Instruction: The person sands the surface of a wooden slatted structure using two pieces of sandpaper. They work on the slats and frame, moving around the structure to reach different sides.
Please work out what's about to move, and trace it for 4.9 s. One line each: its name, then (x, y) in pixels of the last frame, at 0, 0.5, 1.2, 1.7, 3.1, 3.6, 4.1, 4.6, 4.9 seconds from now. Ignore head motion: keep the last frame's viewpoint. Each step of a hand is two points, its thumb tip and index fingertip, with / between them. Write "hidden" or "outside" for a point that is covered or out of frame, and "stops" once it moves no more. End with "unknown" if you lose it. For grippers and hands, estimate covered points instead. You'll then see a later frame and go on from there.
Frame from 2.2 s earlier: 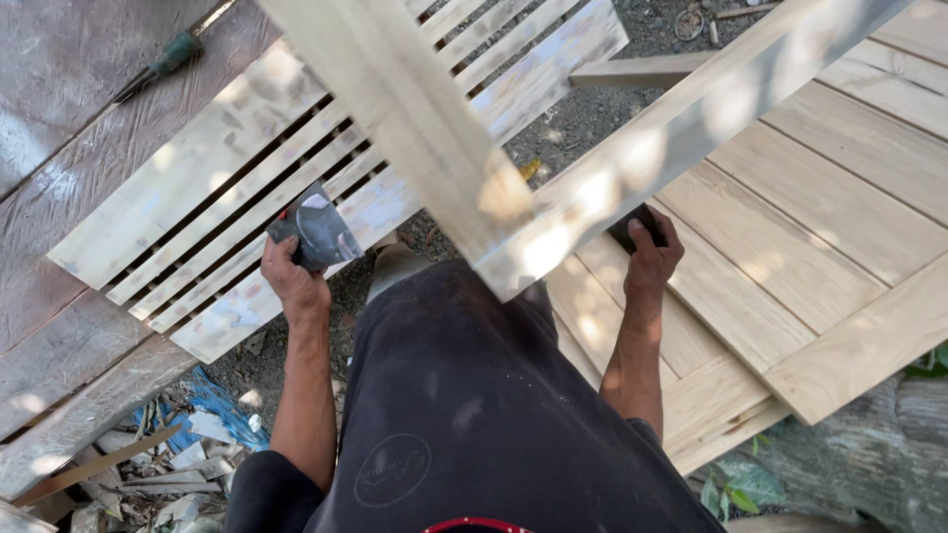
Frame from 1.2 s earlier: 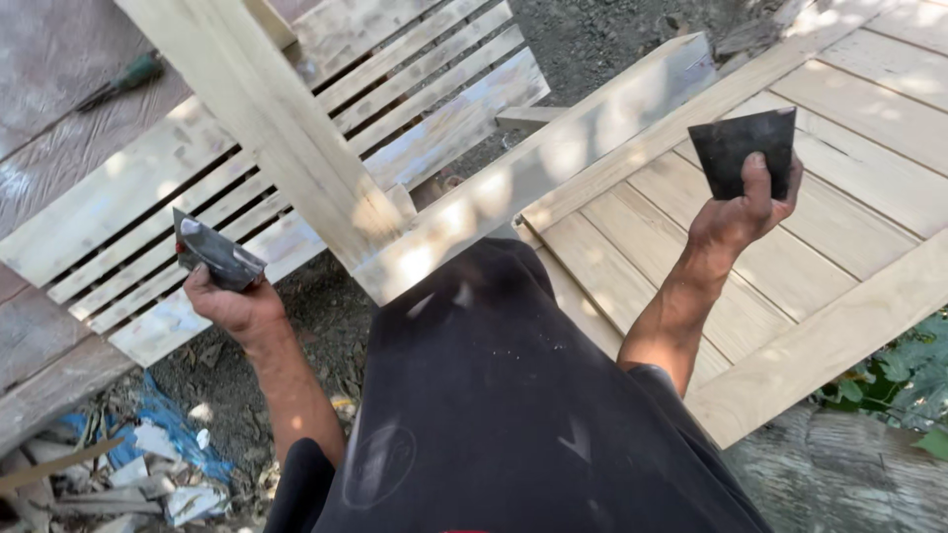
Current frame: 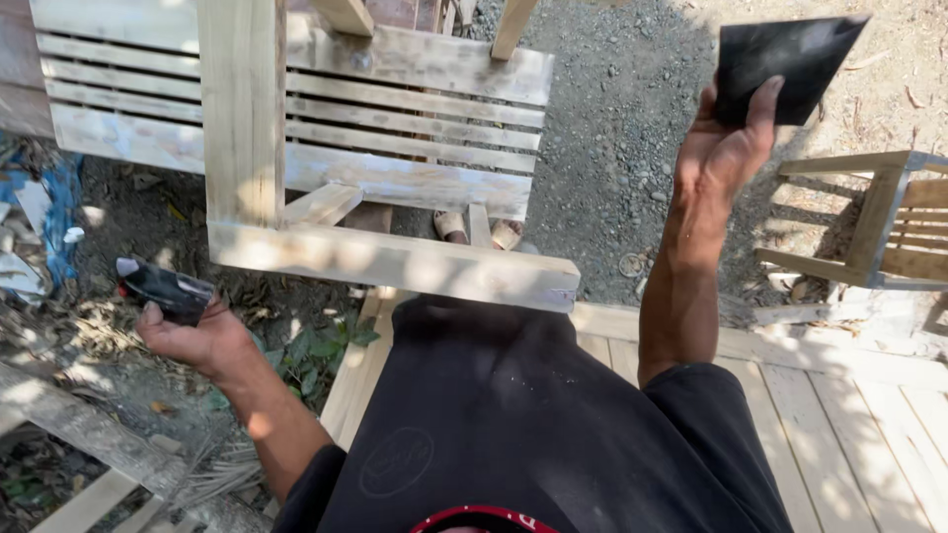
metal scraper with putty and red spot: (166, 290) (261, 348) (398, 289) (440, 256) (468, 302) (462, 315) (452, 312) (422, 317) (425, 309)
plain dark metal scraper: (785, 70) outside outside outside outside (587, 131) (424, 47) (480, 45) (415, 61)
slatted wooden bench: (289, 126) (289, 126) (289, 126) (289, 126) (393, 118) (384, 145) (380, 152) (422, 137) (377, 113)
left hand: (149, 307)/(144, 279) (238, 358)/(243, 321) (390, 307)/(360, 282) (478, 296)/(444, 290) (474, 321)/(457, 307) (465, 330)/(449, 318) (458, 332)/(447, 327) (424, 337)/(421, 329) (437, 289)/(433, 284)

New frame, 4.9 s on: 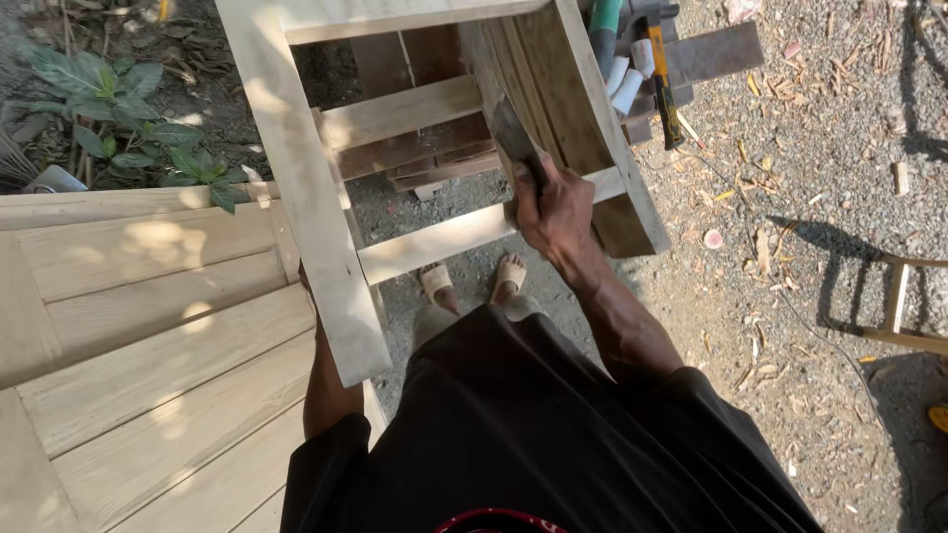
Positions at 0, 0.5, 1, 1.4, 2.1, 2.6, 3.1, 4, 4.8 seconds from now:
metal scraper with putty and red spot: (285, 247) (303, 245) (319, 244) (267, 322) (337, 262) (268, 212) (329, 172) (266, 193) (292, 243)
plain dark metal scraper: (514, 136) (497, 97) (556, 86) (494, 221) (414, 274) (408, 263) (388, 226) (384, 151) (374, 164)
slatted wooden bench: (452, 118) (432, 109) (202, 121) stops
left hand: (312, 248)/(316, 243) (353, 210)/(349, 212) (300, 253)/(303, 241) (249, 343)/(236, 318) (312, 293)/(301, 265) (250, 236)/(250, 222) (298, 179)/(251, 153) (249, 225)/(239, 203) (284, 281)/(279, 266)
right hand: (525, 167)/(525, 160) (505, 133)/(503, 115) (567, 113)/(553, 105) (507, 233)/(503, 227) (437, 284)/(404, 276) (432, 264)/(395, 263) (408, 226)/(374, 220) (425, 180)/(395, 201) (419, 196)/(395, 205)

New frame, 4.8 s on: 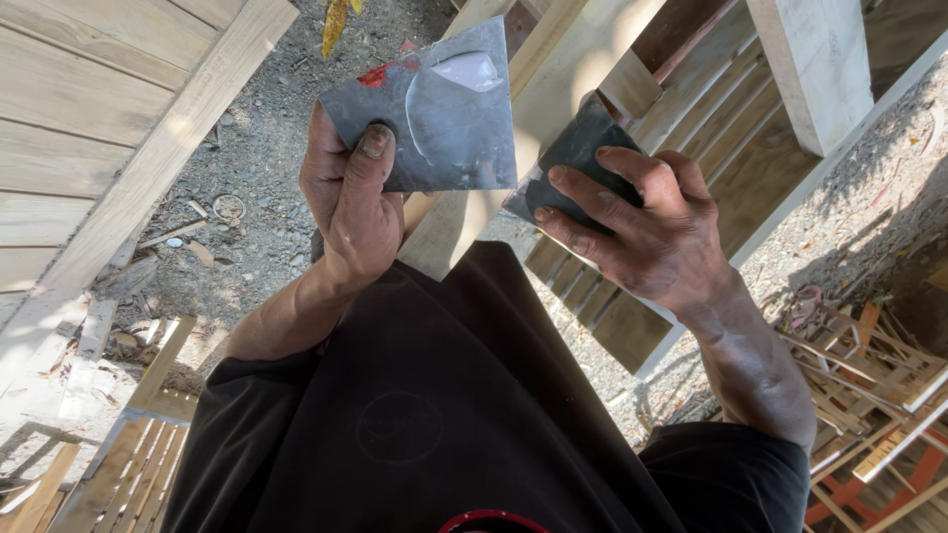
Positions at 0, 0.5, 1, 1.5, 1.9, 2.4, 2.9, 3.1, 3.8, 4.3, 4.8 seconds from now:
metal scraper with putty and red spot: (430, 116) (437, 118) (432, 114) (434, 112) (437, 112) (423, 105) (420, 107) (429, 100) (349, 106) (536, 318) (642, 382)
plain dark metal scraper: (570, 166) (576, 169) (581, 162) (580, 158) (575, 170) (569, 161) (568, 178) (572, 193) (487, 282) (534, 405) (669, 443)
left hand: (375, 134)/(386, 108) (383, 137)/(394, 103) (382, 134)/(393, 112) (382, 135)/(394, 113) (381, 134)/(390, 98) (369, 133)/(378, 102) (363, 131)/(371, 99) (364, 129)/(370, 80) (302, 112)/(313, 67) (500, 298)/(537, 262) (604, 383)/(639, 357)
right hand: (557, 233)/(539, 218) (551, 232)/(540, 218) (561, 212)/(548, 207) (572, 209)/(553, 206) (559, 236)/(542, 223) (558, 230)/(539, 213) (564, 253)/(537, 221) (570, 238)/(550, 212) (506, 325)/(505, 302) (516, 389)/(552, 405) (646, 448)/(663, 454)

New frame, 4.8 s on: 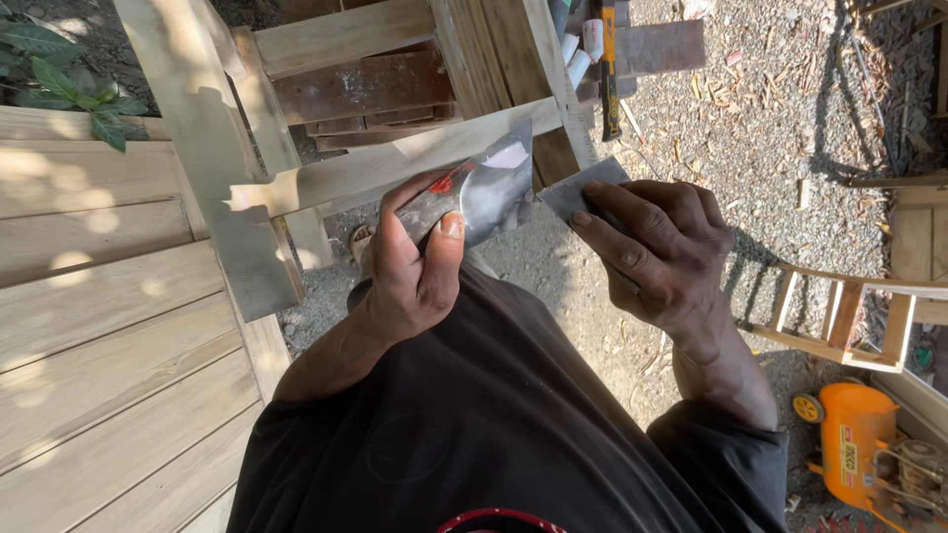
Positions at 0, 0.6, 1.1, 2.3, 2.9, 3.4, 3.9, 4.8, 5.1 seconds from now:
metal scraper with putty and red spot: (474, 185) (440, 125) (396, 110) (416, 126) (429, 125) (427, 117) (423, 112) (411, 86) (422, 60)
plain dark metal scraper: (587, 200) (619, 142) (595, 113) (580, 117) (561, 120) (557, 111) (551, 115) (493, 110) (511, 63)
left hand: (447, 221)/(437, 172) (423, 166)/(395, 126) (378, 143)/(349, 113) (399, 159)/(366, 132) (418, 142)/(397, 119) (414, 142)/(395, 116) (410, 144)/(384, 110) (395, 117)/(367, 79) (409, 99)/(385, 68)
right hand: (590, 225)/(576, 214) (630, 155)/(616, 147) (608, 112)/(597, 109) (596, 122)/(588, 123) (573, 139)/(563, 117) (570, 125)/(562, 107) (558, 122)/(550, 98) (511, 133)/(507, 89) (521, 101)/(509, 74)

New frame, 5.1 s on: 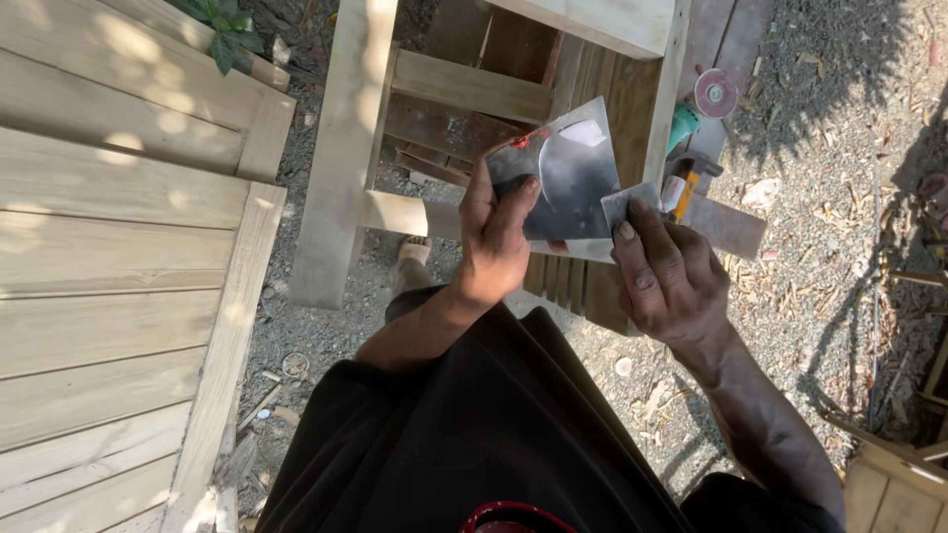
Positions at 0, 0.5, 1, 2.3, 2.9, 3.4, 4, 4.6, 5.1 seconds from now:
metal scraper with putty and red spot: (560, 175) (604, 186) (630, 197) (512, 185) (506, 192) stops
plain dark metal scraper: (628, 210) (713, 207) (718, 205) (698, 62) (702, 59) (724, 40) (708, 38) (699, 40) (696, 63)
left hand: (530, 196)/(527, 166) (578, 205)/(568, 174) (604, 218)/(599, 186) (486, 203)/(468, 174) (481, 207)/(461, 175) (478, 209)/(457, 180) (479, 211)/(459, 181) (480, 206)/(458, 178) (479, 203)/(462, 173)
right hand: (618, 241)/(624, 220) (716, 227)/(715, 211) (703, 234)/(703, 220) (726, 71)/(706, 60) (720, 64)/(705, 58) (748, 36)/(712, 20) (714, 60)/(710, 43) (731, 51)/(703, 47) (729, 83)/(692, 69)

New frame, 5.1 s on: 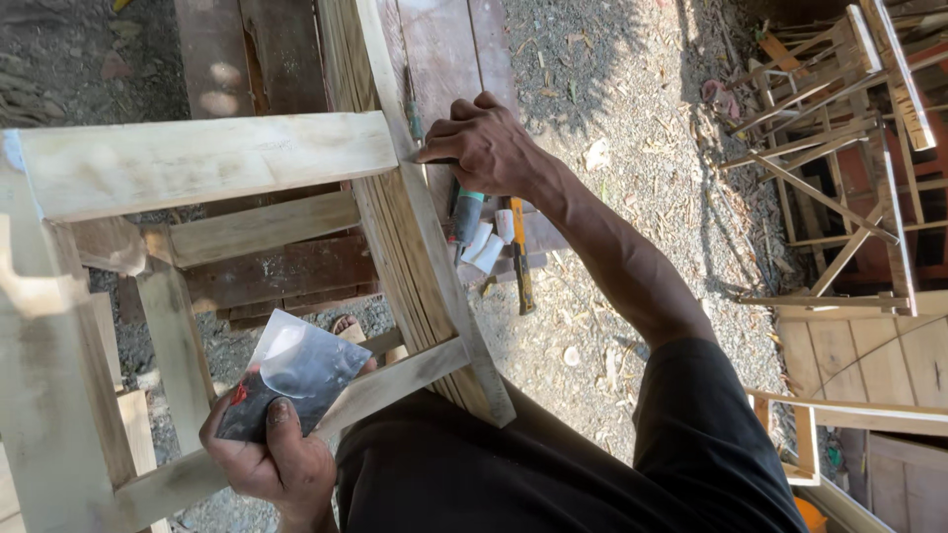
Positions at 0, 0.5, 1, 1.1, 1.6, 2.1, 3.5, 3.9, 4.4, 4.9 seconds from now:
metal scraper with putty and red spot: (293, 375) (318, 388) (322, 372) (321, 376) outside outside outside outside outside outside
plain dark metal scraper: (425, 155) (553, 254) (643, 325) (654, 355) (640, 506) outside outside outside outside outside
left hand: (273, 407)/(239, 389) (295, 419)/(258, 402) (299, 404)/(266, 383) (295, 408)/(263, 386) outside outside outside outside outside outside
right hand: (462, 159)/(424, 162) (566, 259)/(568, 243) (659, 345)/(658, 324) (668, 374)/(669, 349) (656, 522)/(656, 492) outside outside outside outside outside

